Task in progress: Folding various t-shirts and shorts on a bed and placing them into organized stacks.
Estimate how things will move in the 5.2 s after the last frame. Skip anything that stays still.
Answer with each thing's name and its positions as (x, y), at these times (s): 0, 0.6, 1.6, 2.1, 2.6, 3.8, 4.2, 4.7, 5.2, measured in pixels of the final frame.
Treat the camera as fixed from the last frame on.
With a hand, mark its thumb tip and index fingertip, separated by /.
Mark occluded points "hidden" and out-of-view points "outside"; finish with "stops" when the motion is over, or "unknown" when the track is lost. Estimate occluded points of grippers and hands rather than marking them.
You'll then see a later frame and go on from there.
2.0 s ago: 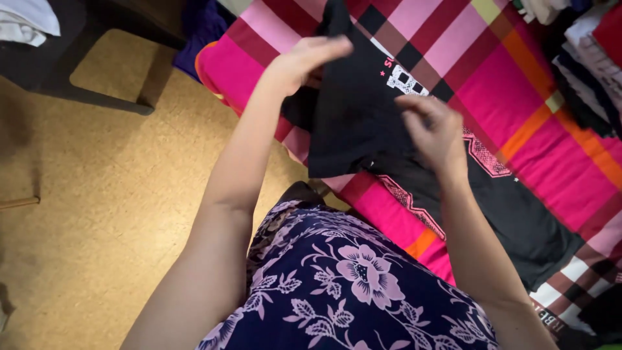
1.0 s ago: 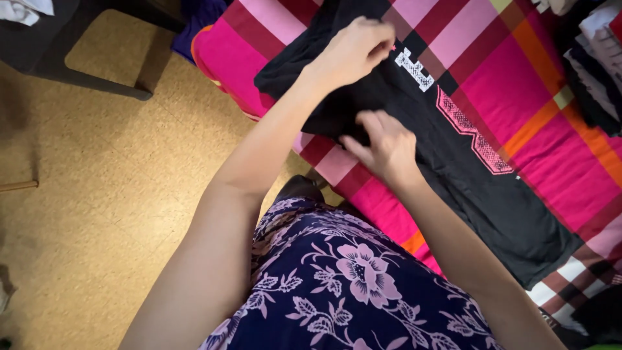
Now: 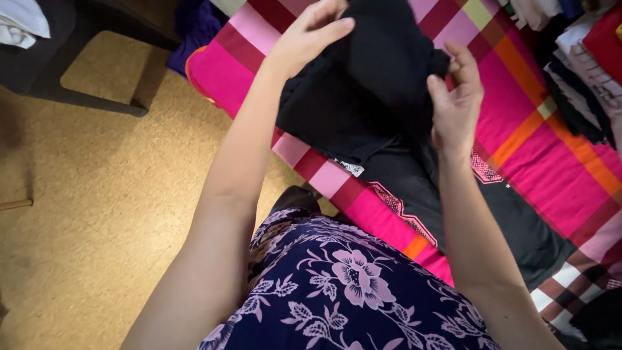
black t-shirt with pink 88 print: (413, 151) (405, 153) (414, 164) (417, 169) (413, 148) (373, 112) (371, 104) (318, 67) (329, 71)
left hand: (351, 34)/(342, 34) (330, 69)/(316, 49) unknown
right hand: (424, 83)/(437, 54) (348, 115)/(361, 70) (330, 112)/(337, 72) (454, 193)/(484, 174) (522, 261)/(543, 268) (424, 166)/(452, 140) (427, 154)/(458, 105) (327, 87)/(336, 42) outside

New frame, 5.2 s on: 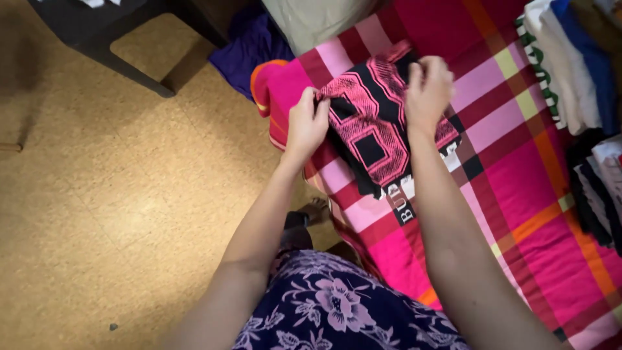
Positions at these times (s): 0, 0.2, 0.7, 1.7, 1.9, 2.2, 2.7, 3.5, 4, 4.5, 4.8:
black t-shirt with pink 88 print: (384, 122) (382, 121) (376, 108) (386, 111) (371, 109) (409, 164) (500, 293) outside outside outside outside
left hand: (325, 99)/(319, 95) (332, 105)/(327, 83) (362, 185)/(378, 168) (367, 174)/(357, 151) (359, 158)/(350, 139) (391, 184)/(395, 159) (450, 271)/(467, 244) (479, 333)/(506, 311) outside outside outside
right hand: (415, 63)/(421, 65) (405, 68)/(410, 59) (421, 91)/(437, 84) (417, 79)/(433, 55) (413, 107)/(439, 90) (446, 187)/(450, 162) (492, 326)/(509, 310) outside outside outside outside

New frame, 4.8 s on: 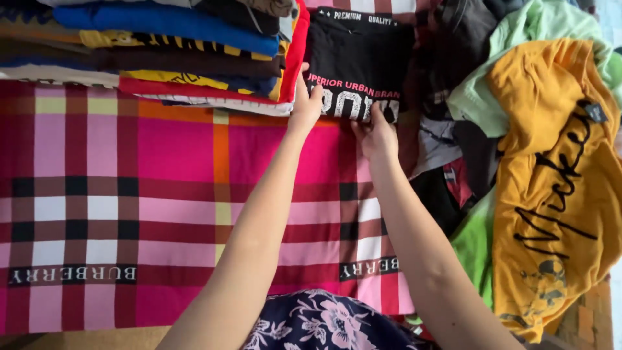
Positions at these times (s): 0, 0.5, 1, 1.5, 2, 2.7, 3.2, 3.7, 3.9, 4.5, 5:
black t-shirt with pink 88 print: (355, 66) outside stops
yellow Mickey t-shirt: (554, 185) (554, 185) (417, 299) outside (222, 329) (243, 322) (238, 299) (246, 235) (221, 276) (238, 306) (249, 308)
left hand: (319, 85)/(303, 62) (388, 226)/(394, 209) (355, 302)/(366, 302) (183, 343)/(198, 330) outside (204, 309)/(176, 278) (121, 324)/(96, 307) unknown
right hand: (378, 103)/(373, 103) (418, 226)/(429, 214) outside outside (234, 298)/(238, 281) (304, 339)/(316, 331) (316, 306)/(328, 295) (336, 268)/(347, 257) (329, 296)/(346, 295) (354, 313)/(368, 303) (374, 325)/(383, 311)

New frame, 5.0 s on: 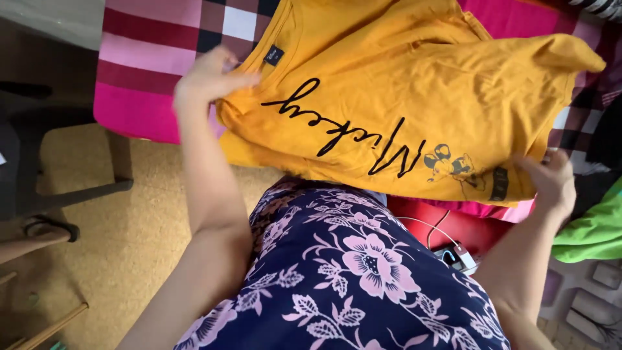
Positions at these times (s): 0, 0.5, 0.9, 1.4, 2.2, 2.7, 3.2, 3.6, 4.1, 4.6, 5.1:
yellow Mickey t-shirt: (394, 102) (390, 104) (394, 99) (380, 102) (362, 102) (353, 72) outside (290, 38) (277, 49) (271, 50) (289, 47)
left hand: (259, 81)/(237, 62) (252, 51)/(231, 37) (264, 21)/(254, 20) (235, 36)/(243, 10) (231, 17)/(225, 5) outside (175, 14)/(174, 5) (143, 89)/(140, 81) (182, 86)/(188, 81) (149, 20)/(220, 57) (196, 47)/(196, 27)
right hand: (519, 158)/(530, 153) (512, 159)/(529, 153) (539, 110)/(552, 112) (544, 128)/(548, 107) (370, 79)/(371, 54) (472, 15)/outside (404, 57)/(389, 48) (337, 132)/(321, 109) (259, 92)/(241, 77) (261, 86)/(249, 87) (282, 98)/(266, 88)

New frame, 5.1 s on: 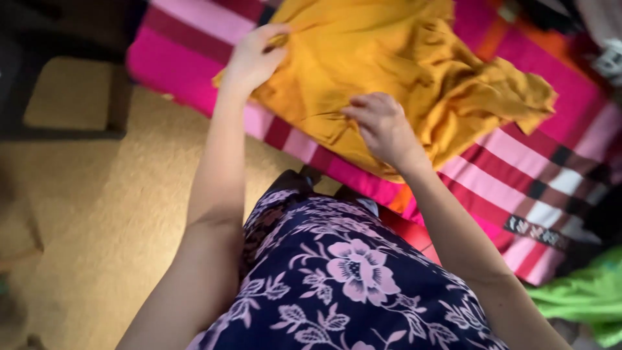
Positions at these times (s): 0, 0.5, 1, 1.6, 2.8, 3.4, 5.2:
yellow Mickey t-shirt: (384, 78) (362, 80) (371, 94) (382, 102) (377, 95) (435, 107) (410, 99)
left hand: (291, 51)/(295, 30) (447, 128)/(434, 113) (500, 108)/(534, 86) (511, 140)/(531, 118) (428, 163)/(425, 155) (380, 60)/(381, 47) outside
right hand: (363, 123)/(351, 110) (477, 103)/(497, 81) (496, 198)/(507, 190) (507, 216)/(522, 208) (518, 208)/(524, 211) (457, 100)/(461, 96) (412, 108)/(421, 91)

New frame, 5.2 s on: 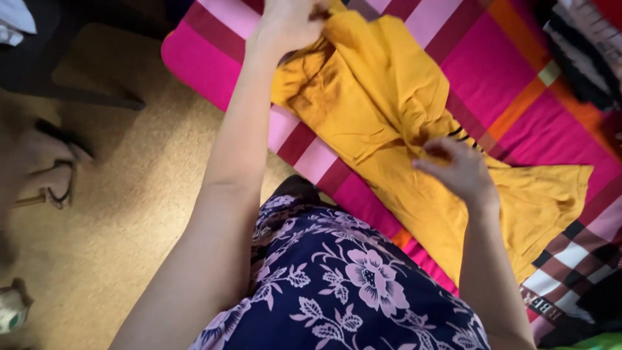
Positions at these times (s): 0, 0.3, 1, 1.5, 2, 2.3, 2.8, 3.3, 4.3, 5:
yellow Mickey t-shirt: (418, 151) (417, 157) (410, 163) (405, 161) (402, 158) (404, 166) (406, 153) (403, 158) stops
left hand: (320, 15)/(327, 5) (369, 32)/(359, 24) (296, 85)/(295, 57) (331, 7)/(322, 10) (325, 26)/(308, 10) (316, 29)/(315, 16) outside (361, 66)/(359, 17) (445, 174)/(442, 167) (465, 189)/(481, 173)
right hand: (418, 159)/(430, 144) (416, 112)/(424, 111) (382, 133)/(388, 96) (348, 89)/(352, 66) (347, 90)/(351, 80) (333, 107)/(338, 85) (315, 101)/(316, 71) (397, 112)/(401, 101) (523, 259)/(530, 259) (489, 218)/(510, 205)

